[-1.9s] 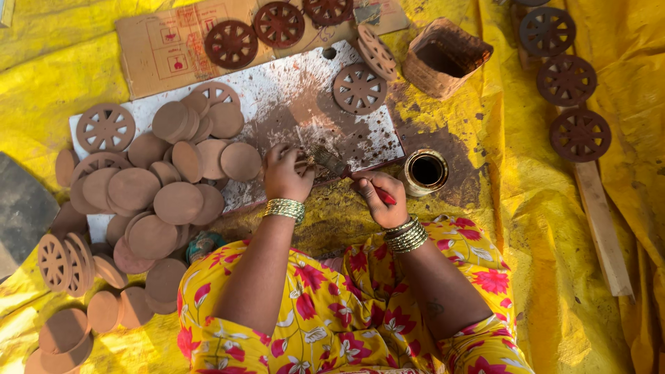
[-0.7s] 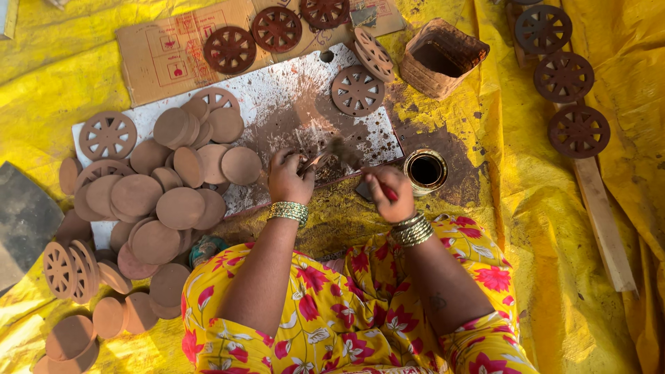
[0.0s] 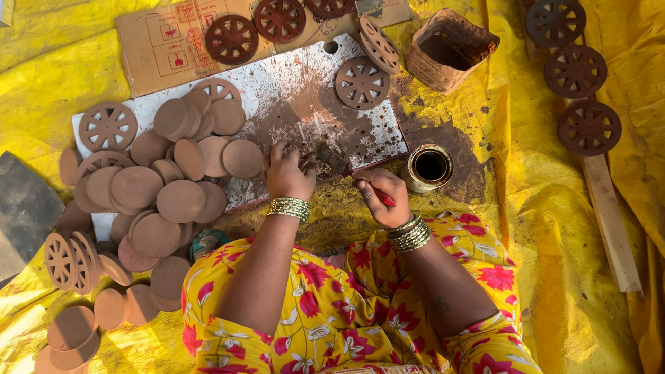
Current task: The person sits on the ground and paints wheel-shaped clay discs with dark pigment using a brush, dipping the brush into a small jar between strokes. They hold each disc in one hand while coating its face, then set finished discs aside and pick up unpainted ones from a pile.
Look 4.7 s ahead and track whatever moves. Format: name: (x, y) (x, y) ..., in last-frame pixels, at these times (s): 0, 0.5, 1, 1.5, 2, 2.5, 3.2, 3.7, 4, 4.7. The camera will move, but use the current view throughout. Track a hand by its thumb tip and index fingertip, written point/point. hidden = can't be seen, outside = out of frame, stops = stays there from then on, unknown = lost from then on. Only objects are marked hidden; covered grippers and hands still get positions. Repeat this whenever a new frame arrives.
red-handled paintbrush: (355, 178) (370, 166) (357, 178) (362, 169) (353, 178) (352, 176) (354, 177) (365, 172) stops
right hand: (364, 180)/(358, 177) (374, 174)/(369, 167) (369, 179)/(370, 186) (365, 181)/(362, 168) (361, 185)/(357, 173) (358, 188)/(353, 176) (361, 191)/(356, 186) (371, 193)/(360, 185) (369, 188)/(360, 181) (369, 187)/(360, 176)

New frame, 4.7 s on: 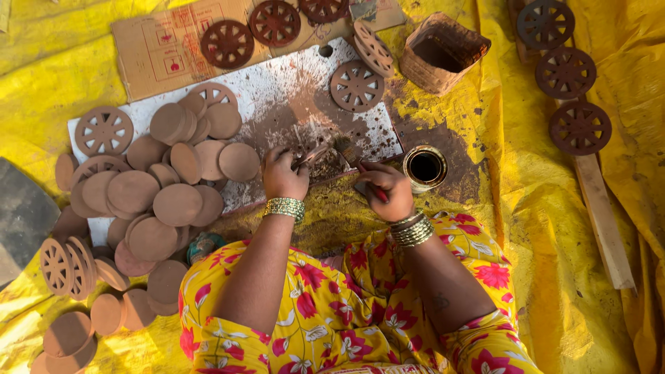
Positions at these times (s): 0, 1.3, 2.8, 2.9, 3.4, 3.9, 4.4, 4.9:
red-handled paintbrush: (362, 169) (365, 170) (463, 182) (464, 181) (470, 181) (445, 182) (448, 178) (455, 179)
spoked clay wheel disc: (311, 156) (306, 152) (322, 161) stops
right hand: (365, 187)/(356, 176) (367, 177)/(365, 167) (466, 186)/(467, 180) (466, 186)/(467, 180) (472, 186)/(472, 178) (444, 188)/(445, 180) (445, 182)/(445, 173) (454, 183)/(454, 174)

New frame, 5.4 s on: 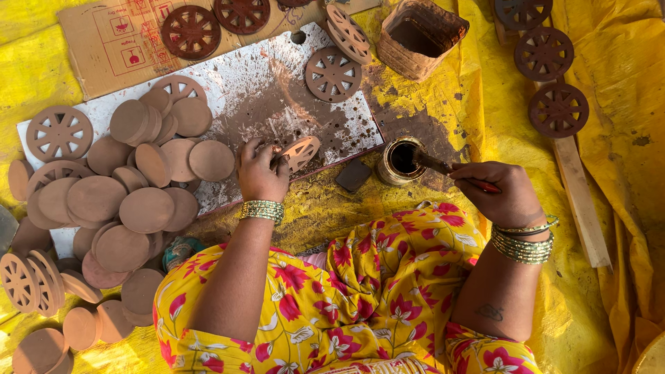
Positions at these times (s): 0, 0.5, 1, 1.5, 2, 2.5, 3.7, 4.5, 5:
red-handled paintbrush: (455, 173) (449, 172) (455, 171) (445, 122) (327, 170) (347, 160) (329, 171) (346, 162) (346, 165)
spoked clay wheel disc: (300, 153) (301, 153) (296, 148) (295, 145) (288, 144) (297, 143) (290, 149) stops
right hand: (457, 183)/(455, 173) (453, 183)/(452, 173) (457, 180)/(456, 169) (491, 157)/(477, 153) (341, 181)/(337, 174) (351, 169)/(347, 163) (343, 176)/(336, 170) (352, 170)/(346, 163) (354, 170)/(348, 164)

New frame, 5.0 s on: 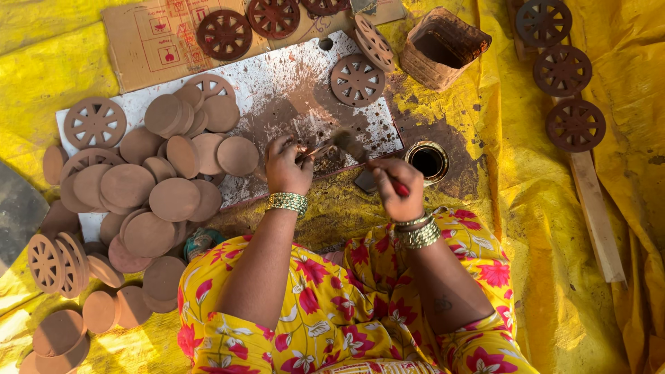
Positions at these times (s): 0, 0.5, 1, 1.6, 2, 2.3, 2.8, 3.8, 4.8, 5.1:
red-handled paintbrush: (371, 166) (356, 173) (352, 177) (357, 170) (370, 166) (366, 169) (367, 168) (358, 176) (351, 179) (350, 181)
right hand: (378, 171)/(373, 165) (369, 181)/(363, 174) (363, 184)/(360, 183) (366, 176)/(361, 173) (375, 173)/(369, 167) (373, 177)/(367, 172) (371, 176)/(365, 167) (363, 192)/(355, 180) stops

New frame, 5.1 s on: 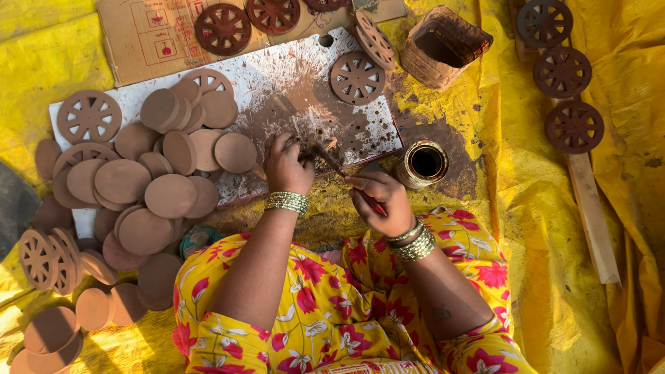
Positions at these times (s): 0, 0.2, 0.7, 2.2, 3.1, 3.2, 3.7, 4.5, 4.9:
red-handled paintbrush: (349, 180) (367, 163) (367, 159) (348, 182) (367, 166) (369, 163) (363, 162) (372, 158) (368, 159)
spoked clay wheel disc: (317, 150) (318, 148) (320, 145) (310, 161) (316, 150) stops
right hand: (362, 192)/(356, 180) (369, 176)/(365, 165) (371, 170)/(369, 161) (351, 187)/(350, 175) (370, 173)/(365, 161) (373, 170)/(369, 159) (372, 170)/(367, 159) (373, 162)/(373, 156) (370, 162)/(369, 156)

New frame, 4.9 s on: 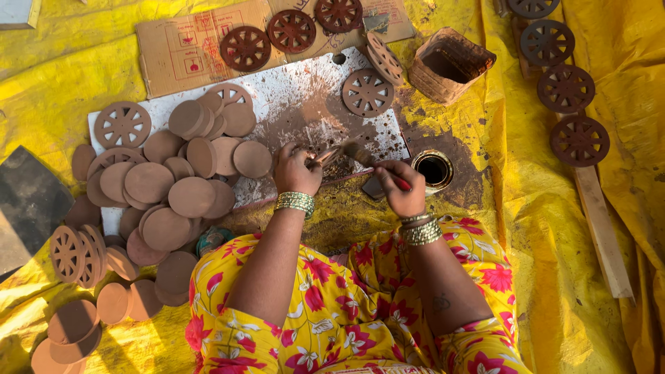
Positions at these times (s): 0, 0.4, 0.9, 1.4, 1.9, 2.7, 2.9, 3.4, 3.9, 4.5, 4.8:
red-handled paintbrush: (377, 167) (368, 173) (362, 175) (370, 174) (367, 175) (363, 177) (369, 172) (361, 179) (369, 172) (369, 174) (358, 181)
right hand: (379, 171)/(378, 164) (373, 181)/(373, 172) (367, 185)/(366, 177) (372, 182)/(372, 174) (371, 181)/(369, 173) (368, 184)/(368, 176) (372, 180)/(372, 173) (367, 186)/(366, 178) (372, 181)/(373, 173) (370, 184)/(369, 176) (365, 192)/(363, 182)

